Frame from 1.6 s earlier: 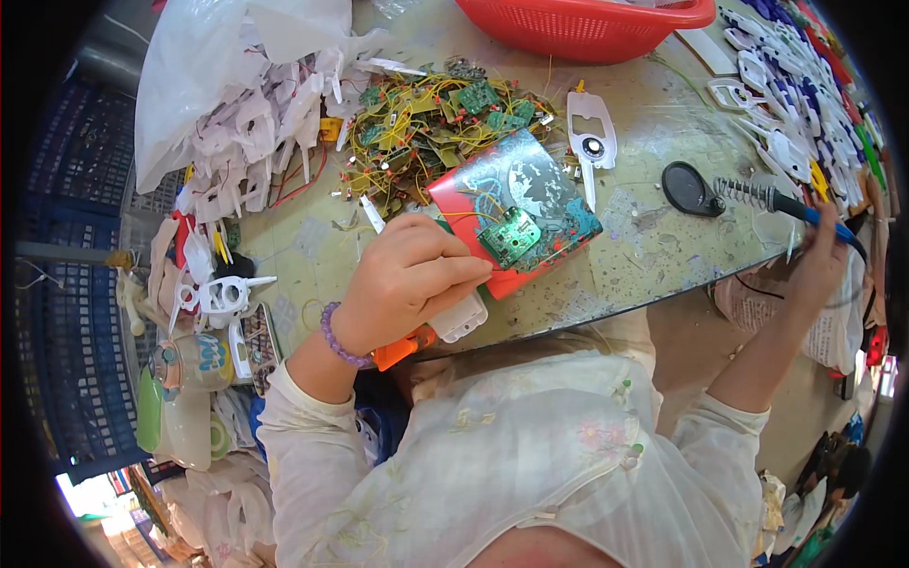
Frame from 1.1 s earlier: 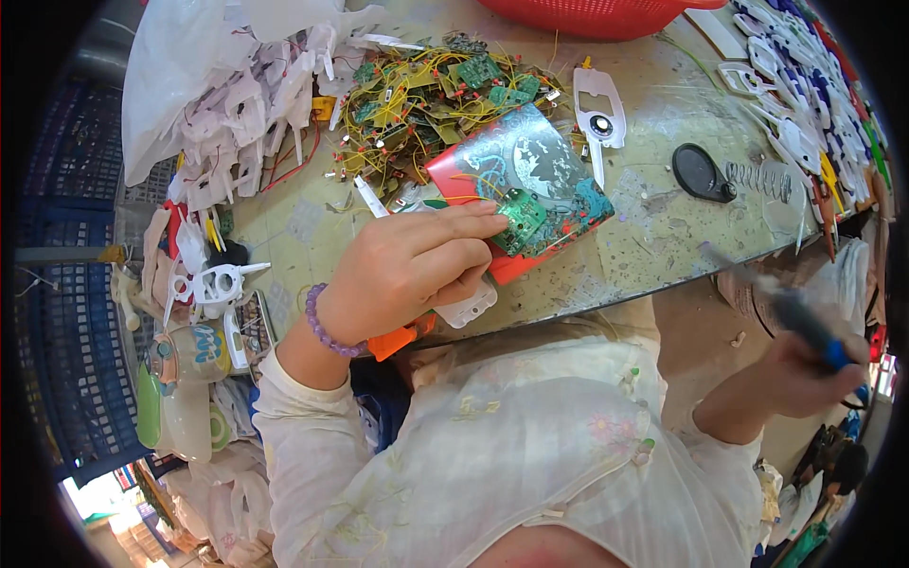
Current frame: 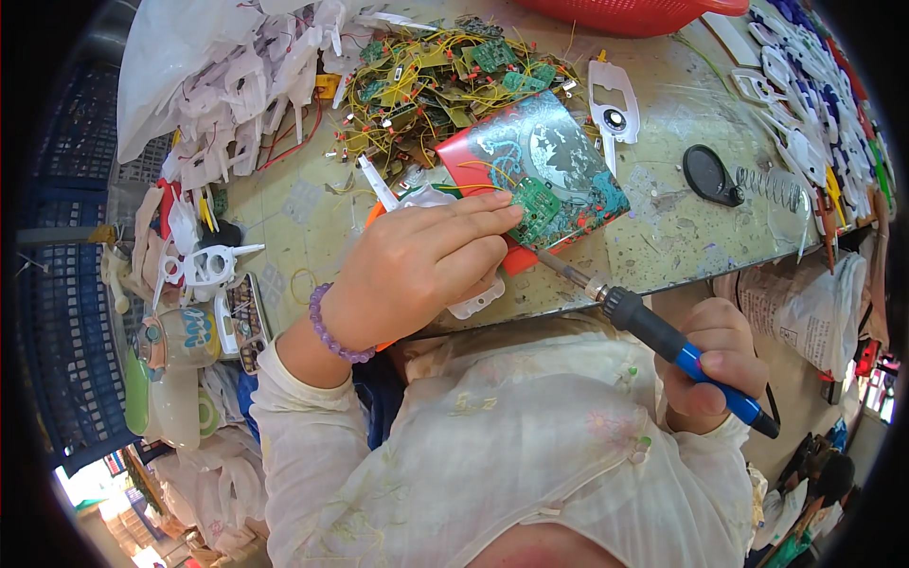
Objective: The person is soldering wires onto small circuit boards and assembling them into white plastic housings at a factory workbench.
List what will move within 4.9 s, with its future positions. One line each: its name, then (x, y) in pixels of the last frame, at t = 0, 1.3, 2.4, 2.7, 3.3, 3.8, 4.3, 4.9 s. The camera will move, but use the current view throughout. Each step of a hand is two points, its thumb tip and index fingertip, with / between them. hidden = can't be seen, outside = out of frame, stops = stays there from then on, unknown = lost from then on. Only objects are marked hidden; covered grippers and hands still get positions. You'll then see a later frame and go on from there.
blue and black soldering iron: (650, 329) (681, 318) (702, 280) (698, 289) (681, 300) (679, 301) (684, 313) (847, 266)
left hand: (485, 250)/(493, 246) (489, 255)/(497, 245) (502, 238)/(501, 227) (512, 243)/(515, 236) (506, 246)/(508, 241) (509, 248)/(507, 244) unknown
right hand: (700, 425)/(708, 356) (727, 404)/(735, 343) (762, 340)/(754, 291) (763, 346)/(754, 299) (736, 360)/(730, 310) (731, 362)/(726, 312) (731, 388)/(724, 333) (885, 290)/(872, 282)

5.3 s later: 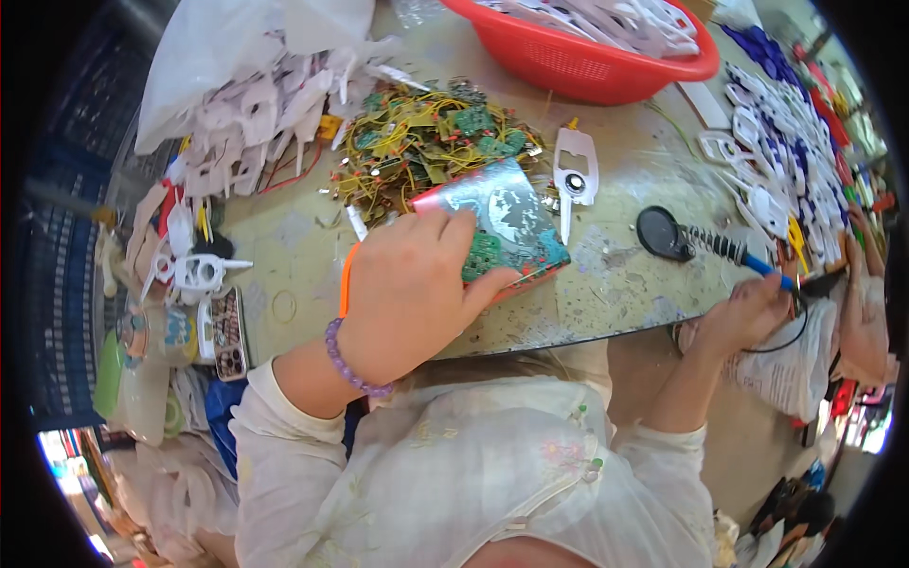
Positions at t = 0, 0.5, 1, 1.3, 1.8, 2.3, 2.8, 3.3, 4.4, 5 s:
blue and black soldering iron: (744, 258) (744, 259) (744, 259) (744, 259) (744, 259) (744, 259) (744, 259) (744, 259) (798, 296) (571, 311)
green circuit board with yellow wires: (481, 256) (426, 272) (390, 297) (387, 303) (391, 306) hidden hidden hidden hidden hidden
white plastic housing with speaker: (574, 173) (574, 173) (574, 173) (574, 173) (574, 173) (574, 173) (580, 170) (477, 229) stops
left hand: (501, 276)/(470, 228) (430, 306)/(432, 238) (385, 329)/(384, 252) (384, 332)/(386, 261) (388, 335)/(398, 270) (403, 305)/(405, 282) (392, 282)/(389, 265) (444, 277)/(439, 270) (468, 264)/(462, 263) (468, 269)/(463, 267)
right hand: (771, 271)/(767, 267) (559, 315)/(565, 280) (474, 280)/(466, 233) (474, 280)/(459, 245) (470, 296)/(458, 277) (438, 307)/(421, 288) (599, 179)/(612, 162) (522, 234)/(519, 195) (836, 319)/(830, 312) (669, 367)/(680, 322)

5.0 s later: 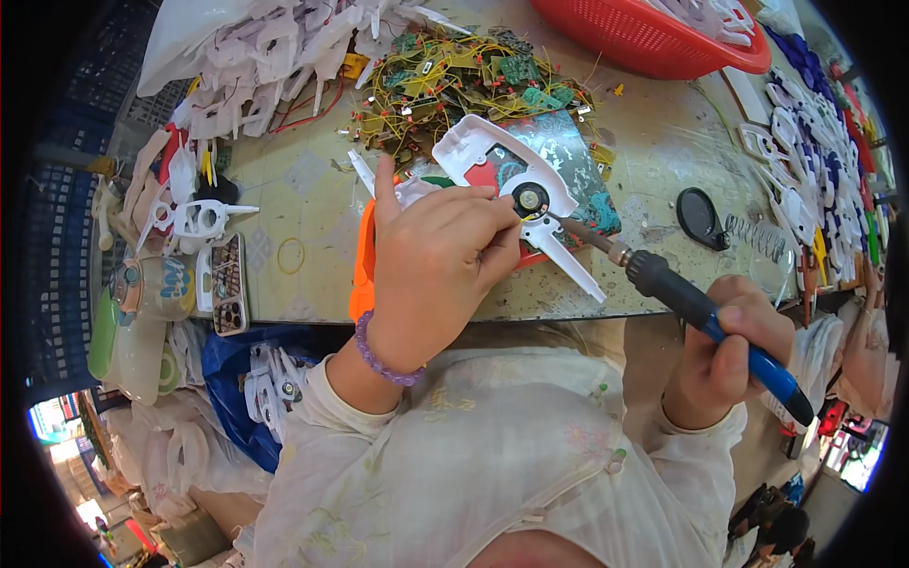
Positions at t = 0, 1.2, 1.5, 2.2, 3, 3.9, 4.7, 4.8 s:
blue and black soldering iron: (676, 293) (648, 307) (694, 291) (612, 249) (681, 271) (661, 286) (771, 299) (785, 302)
left hand: (509, 226)/(505, 223) (515, 227)/(512, 223) (514, 227)/(510, 225) (497, 264)/(499, 245) (528, 218)/(524, 208) (513, 230)/(511, 223) stops
right hand: (728, 362)/(739, 315) (673, 370)/(693, 336) (718, 375)/(736, 332) (610, 334)/(646, 294) (706, 354)/(723, 309) (701, 340)/(702, 303) (805, 360)/(798, 335) (810, 362)/(806, 337)

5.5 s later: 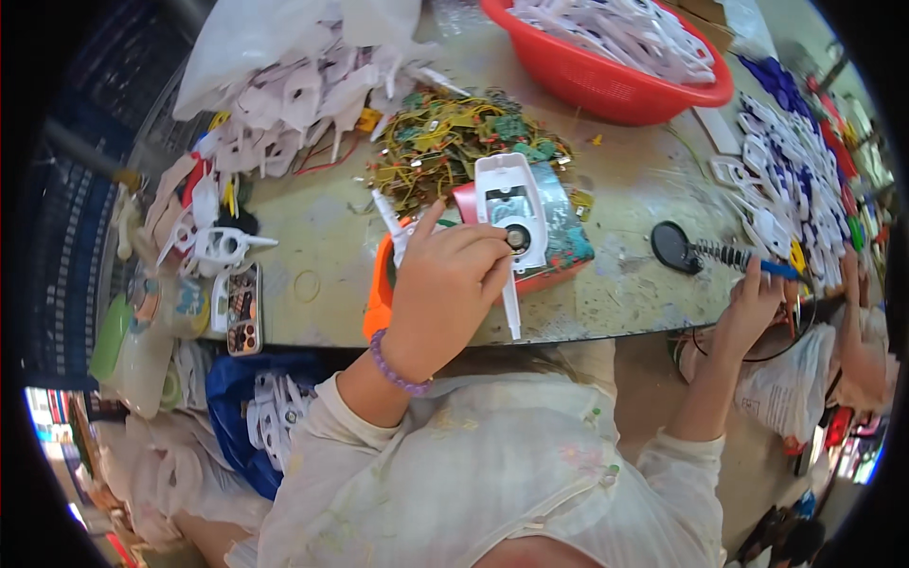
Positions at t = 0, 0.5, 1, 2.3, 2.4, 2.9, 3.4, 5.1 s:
white plastic housing with battery compartment: (403, 243) (403, 243) (444, 268) (342, 315) (263, 346) (275, 420) hidden hidden
white plastic housing with speaker: (513, 220) (453, 215) (421, 212) (325, 273) (221, 336) (264, 415) hidden hidden
left hand: (505, 261)/(501, 254) (475, 247)/(472, 223) (427, 293)/(394, 254) (319, 300)/(302, 222) (216, 361)/(213, 287) (245, 388)/(253, 393) (266, 275)/(267, 259) (404, 227)/(395, 202)
right hand: (758, 258)/(762, 256) (515, 307)/(527, 286) (501, 288)/(506, 277) (488, 390)/(492, 390) (507, 388)/(513, 382) (508, 374)/(500, 368) (535, 360)/(526, 355) (477, 298)/(468, 275)

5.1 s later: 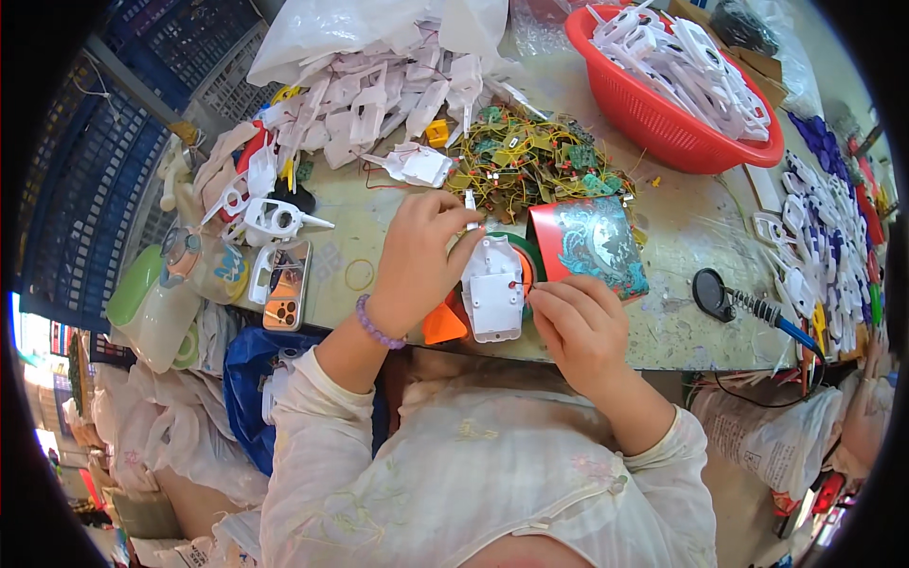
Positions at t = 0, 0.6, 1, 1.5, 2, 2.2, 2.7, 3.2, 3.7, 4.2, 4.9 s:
white plastic housing with battery compartment: (494, 284) (474, 257) (477, 259) (497, 265) (517, 276) stops
green circuit board with yellow wires: hidden hidden hidden hidden hidden hidden (579, 134) (558, 137) (562, 238) (603, 244) (579, 268)
left hand: (478, 236)/(472, 210) (458, 294)/(471, 225) (430, 213)/(477, 223) (501, 325)/(521, 270) (536, 167)/(535, 161) (568, 140)/(570, 137) (568, 138)/(590, 119) (551, 153)/(576, 119) (545, 263)/(592, 200) (532, 268)/(544, 263) (514, 299)/(537, 293)
right hand: (539, 315)/(538, 291) (540, 299)/(563, 262) (528, 313)/(536, 271) (538, 322)/(541, 296) (585, 337)/(585, 326) (593, 342)/(593, 332) unknown

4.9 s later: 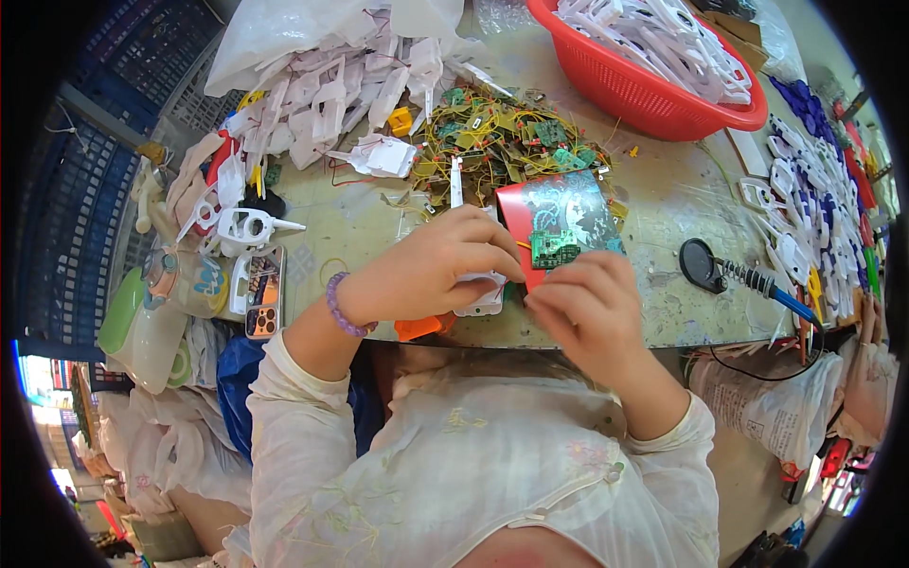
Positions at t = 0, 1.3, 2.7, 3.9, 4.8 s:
blue and black soldering iron: (773, 291) (773, 291) (773, 291) (773, 291) (823, 386)
left hand: (488, 287)/(511, 279) (509, 287)/(516, 276) (531, 276)/(531, 266) (529, 278)/(536, 270) (531, 283)/(532, 273)
right hand: (541, 301)/(544, 288) (545, 302)/(539, 289) (560, 256)/(570, 208) (753, 310)/(759, 312) (832, 388)/(828, 404)

